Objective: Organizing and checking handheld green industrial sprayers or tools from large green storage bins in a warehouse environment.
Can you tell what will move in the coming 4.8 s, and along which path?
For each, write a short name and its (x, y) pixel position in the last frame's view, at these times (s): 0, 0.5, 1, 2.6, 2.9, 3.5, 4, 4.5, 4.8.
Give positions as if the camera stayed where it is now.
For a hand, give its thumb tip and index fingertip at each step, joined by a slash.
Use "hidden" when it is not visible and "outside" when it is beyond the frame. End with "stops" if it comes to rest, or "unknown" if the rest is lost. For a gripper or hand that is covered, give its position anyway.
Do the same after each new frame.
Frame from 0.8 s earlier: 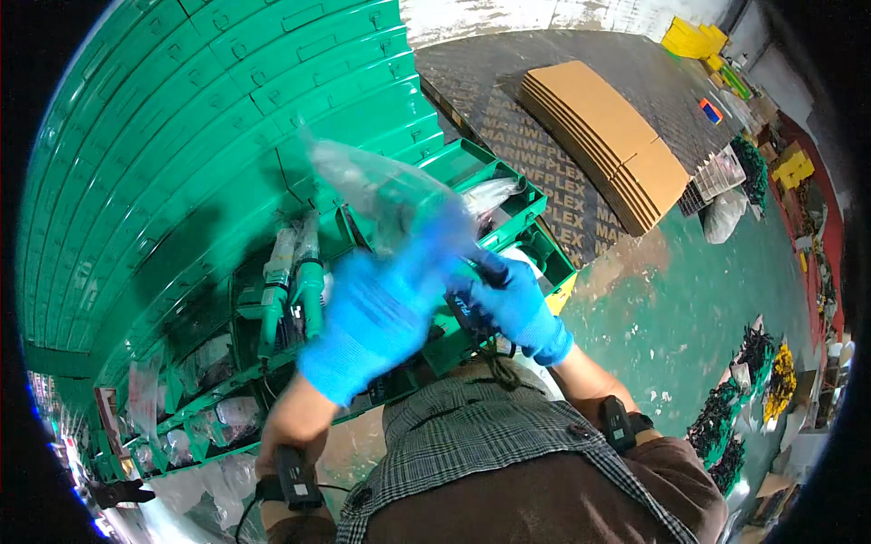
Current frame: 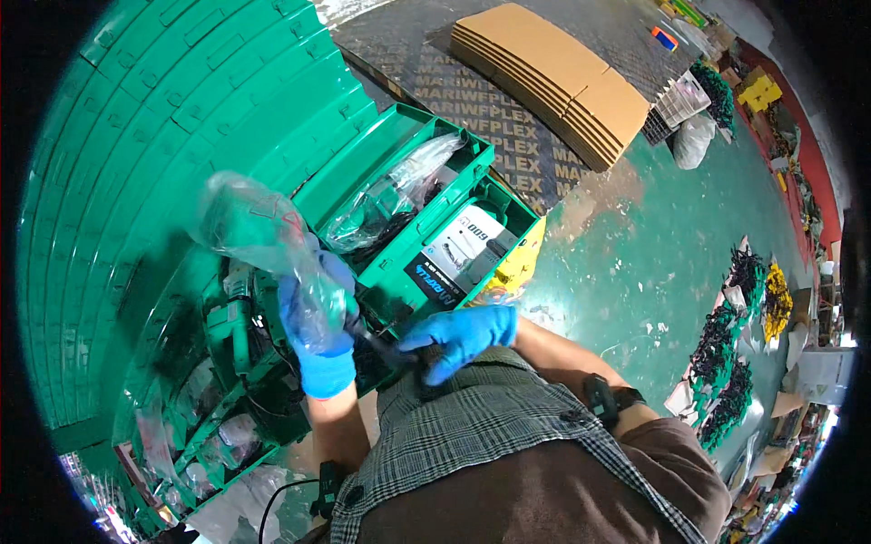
green corded power tool in a clear plastic bag: (283, 256) (439, 298) (483, 297) (436, 274) (438, 263) (434, 268) (434, 266) stops
left hand: (278, 275)/(303, 242) (423, 366)/(391, 295) (463, 357)/(441, 294) (418, 304)/(417, 306) (408, 290)/(407, 290) (404, 295)/(403, 292) (408, 297)/(406, 293) (407, 293)/(407, 292) (403, 302)/(404, 296)
right hand: (434, 385)/(396, 354) (541, 400)/(506, 392) (571, 381)/(544, 377) (476, 262)/(462, 253) (469, 268)/(457, 259) (460, 270)/(446, 262) stops

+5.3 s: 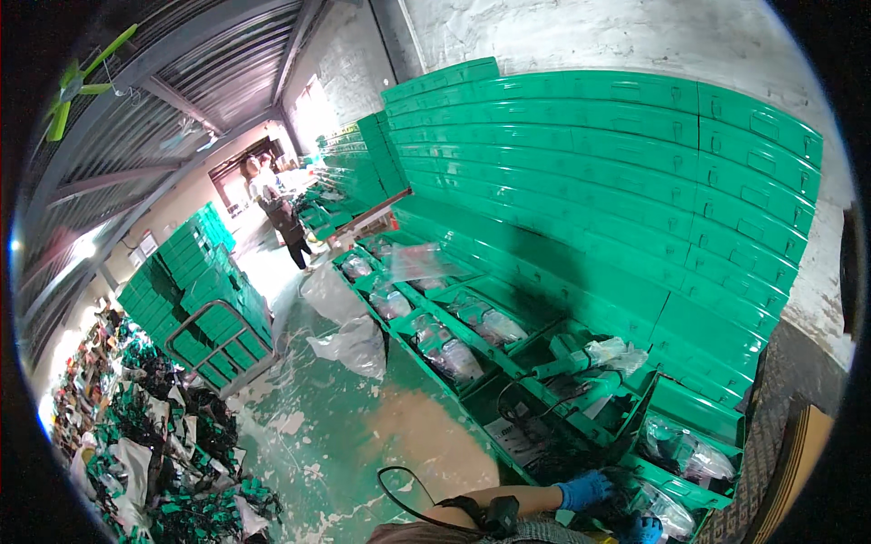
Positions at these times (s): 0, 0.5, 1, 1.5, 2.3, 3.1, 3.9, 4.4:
left hand: (594, 501)/(609, 493) (592, 500)/(607, 494) (591, 501)/(607, 494) (589, 477)/(598, 473) (608, 510)/(607, 493) (542, 502)/(553, 492) (393, 376)/(385, 367) (444, 270)/(437, 266)
right hand: (627, 529)/(636, 515) (625, 528)/(635, 516) (624, 528)/(636, 517) (619, 510)/(629, 498) (625, 522)/(626, 518) (570, 464)/(609, 428) (442, 329)/(452, 317) (445, 326)/(458, 316)

